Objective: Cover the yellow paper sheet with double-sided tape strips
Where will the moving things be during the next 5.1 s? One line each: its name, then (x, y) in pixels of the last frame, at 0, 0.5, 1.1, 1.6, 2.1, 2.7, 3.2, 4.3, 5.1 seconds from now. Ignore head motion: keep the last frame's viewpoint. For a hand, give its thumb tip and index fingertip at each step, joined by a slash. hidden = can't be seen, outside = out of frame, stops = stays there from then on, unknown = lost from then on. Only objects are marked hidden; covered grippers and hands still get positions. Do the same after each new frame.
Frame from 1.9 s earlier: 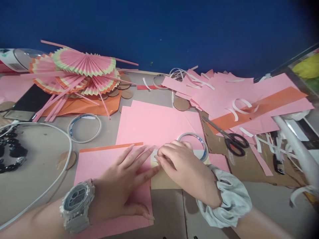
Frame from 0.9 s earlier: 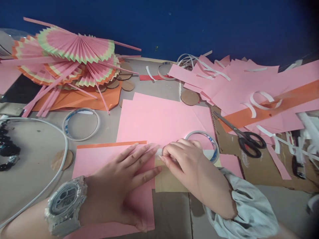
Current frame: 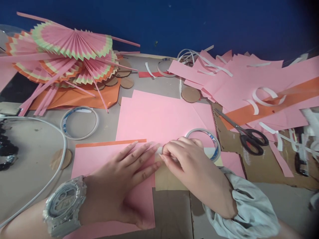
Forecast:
double-sided tape roll: (202, 146) (202, 146) (202, 146) (203, 147) (203, 147) (203, 146) (203, 146) (205, 148) (226, 150)
left hand: (146, 223)/(162, 161) (148, 216)/(159, 157) (147, 212)/(158, 156) (150, 208)/(158, 156) (152, 205)/(157, 156) (152, 200)/(158, 159) (155, 201)/(160, 155) (158, 207)/(160, 154) (153, 203)/(157, 154)
right hand: (166, 153)/(169, 162) (166, 154)/(169, 161) (167, 154)/(169, 161) (166, 153)/(170, 161) (166, 154)/(168, 161) (168, 156)/(169, 162) (165, 154)/(166, 160) (186, 154)/(175, 133) (220, 173)/(219, 170)

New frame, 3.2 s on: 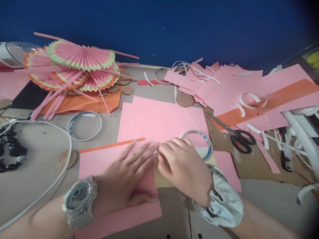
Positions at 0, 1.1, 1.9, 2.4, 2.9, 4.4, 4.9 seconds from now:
double-sided tape roll: (196, 145) (197, 146) (216, 148) (241, 157) (238, 154) (230, 150) (235, 152)
right hand: (163, 154)/(164, 159) (181, 152)/(171, 133) (211, 169)/(211, 167) (239, 179)/(240, 174) (195, 161)/(198, 162) (190, 155)/(197, 161) (190, 154)/(195, 160)

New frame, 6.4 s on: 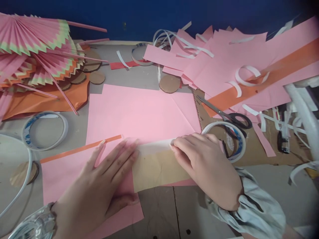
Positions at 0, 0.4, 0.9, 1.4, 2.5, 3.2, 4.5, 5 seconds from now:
double-sided tape roll: (223, 142) (224, 145) (226, 146) (227, 147) (239, 153) (231, 152) (227, 147) (229, 149)
yellow paper sheet: (166, 163) (166, 163) (166, 163) (166, 163) (160, 163) (157, 164) stops
left hand: (139, 195)/(140, 152) (146, 207)/(143, 155) (137, 194)/(146, 156) (131, 187)/(138, 160) (152, 202)/(152, 158) (163, 203)/(163, 150) (165, 207)/(162, 150) (162, 196)/(155, 151)
right hand: (177, 147)/(177, 152) (174, 147)/(177, 152) (175, 147)/(179, 153) (173, 148)/(177, 153) (192, 137)/(193, 144) (181, 145)/(187, 151) (179, 145)/(185, 150) (179, 146)/(184, 149)

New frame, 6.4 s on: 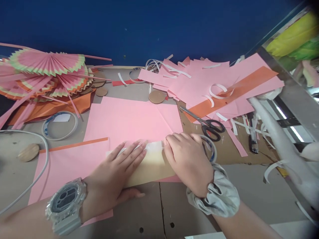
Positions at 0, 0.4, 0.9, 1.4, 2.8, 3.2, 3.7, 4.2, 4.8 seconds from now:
double-sided tape roll: (204, 150) (201, 149) hidden hidden (199, 147) (198, 147) (197, 150) stops
left hand: (145, 194)/(146, 153) (165, 189)/(160, 148) (162, 187)/(157, 147) (162, 187)/(157, 147) (161, 184)/(155, 147) (160, 185)/(156, 148) (160, 185)/(157, 149) (159, 185)/(157, 148) (159, 187)/(162, 153)
right hand: (168, 142)/(168, 149) (167, 143)/(167, 150) (175, 139)/(175, 146) (176, 138)/(176, 133) (167, 146)/(170, 149) (167, 145)/(170, 149) (165, 146)/(170, 148) (169, 145)/(169, 148) (169, 143)/(169, 147)

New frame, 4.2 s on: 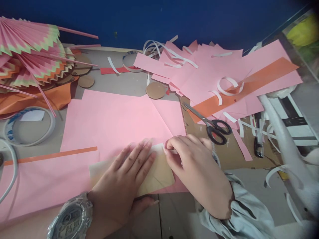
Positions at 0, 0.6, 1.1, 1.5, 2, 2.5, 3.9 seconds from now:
double-sided tape roll: (205, 160) (205, 159) (205, 160) (204, 160) (204, 160) (194, 162) (184, 174)
yellow paper sheet: (132, 174) (132, 173) (132, 173) (133, 173) (133, 174) (133, 178) (113, 223)
left hand: (158, 197)/(156, 154) (158, 200)/(162, 160) (158, 202)/(161, 159) (158, 203)/(157, 154) (159, 201)/(157, 156) (149, 170)/(155, 142) (151, 177)/(137, 187)
right hand: (170, 150)/(170, 153) (170, 148)/(170, 153) (170, 148)/(169, 152) (165, 152)/(168, 151) (174, 151)/(169, 144) (176, 153)/(170, 151) (165, 152)/(153, 153)

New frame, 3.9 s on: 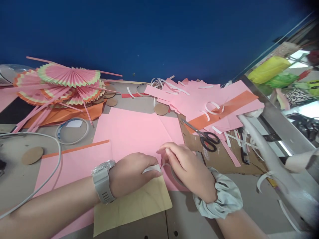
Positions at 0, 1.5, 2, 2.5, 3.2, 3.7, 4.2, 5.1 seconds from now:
yellow paper sheet: (132, 200) (132, 202) (132, 204) (130, 203) (137, 200) (133, 197) (142, 191) (145, 179)
black-handled scissors: (202, 135) (202, 135) (202, 135) (202, 135) (204, 137) (207, 175) (191, 194) (182, 171)
left hand: (160, 169)/(149, 177) (150, 170)/(147, 174) (158, 178)/(147, 182) (157, 178)/(144, 178) (163, 177)/(143, 172) (157, 174)/(150, 178) (161, 164)/(144, 166) (157, 152)/(148, 165)
right hand: (169, 151)/(160, 153) (171, 153)/(163, 156) (170, 148)/(161, 152) (172, 144)/(162, 136) (210, 142)/(211, 140) (204, 193)/(201, 189) (204, 205)/(192, 212) (193, 175)/(186, 190)

